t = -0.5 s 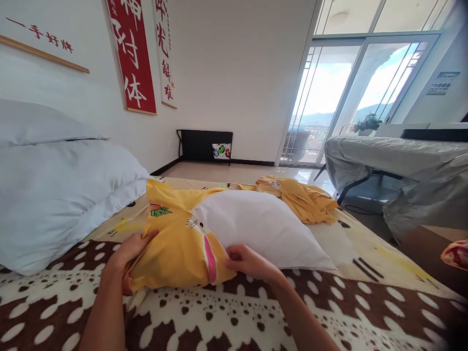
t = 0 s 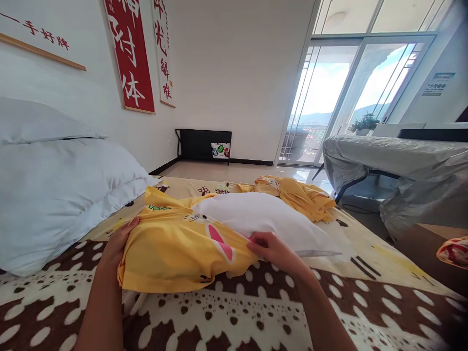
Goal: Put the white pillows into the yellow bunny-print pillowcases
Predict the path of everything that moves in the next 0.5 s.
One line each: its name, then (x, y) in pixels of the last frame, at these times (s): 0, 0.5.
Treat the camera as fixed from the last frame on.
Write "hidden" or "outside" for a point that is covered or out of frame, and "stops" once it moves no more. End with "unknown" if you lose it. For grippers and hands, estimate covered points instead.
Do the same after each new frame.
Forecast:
yellow bunny-print pillowcase: (183, 247) (176, 254)

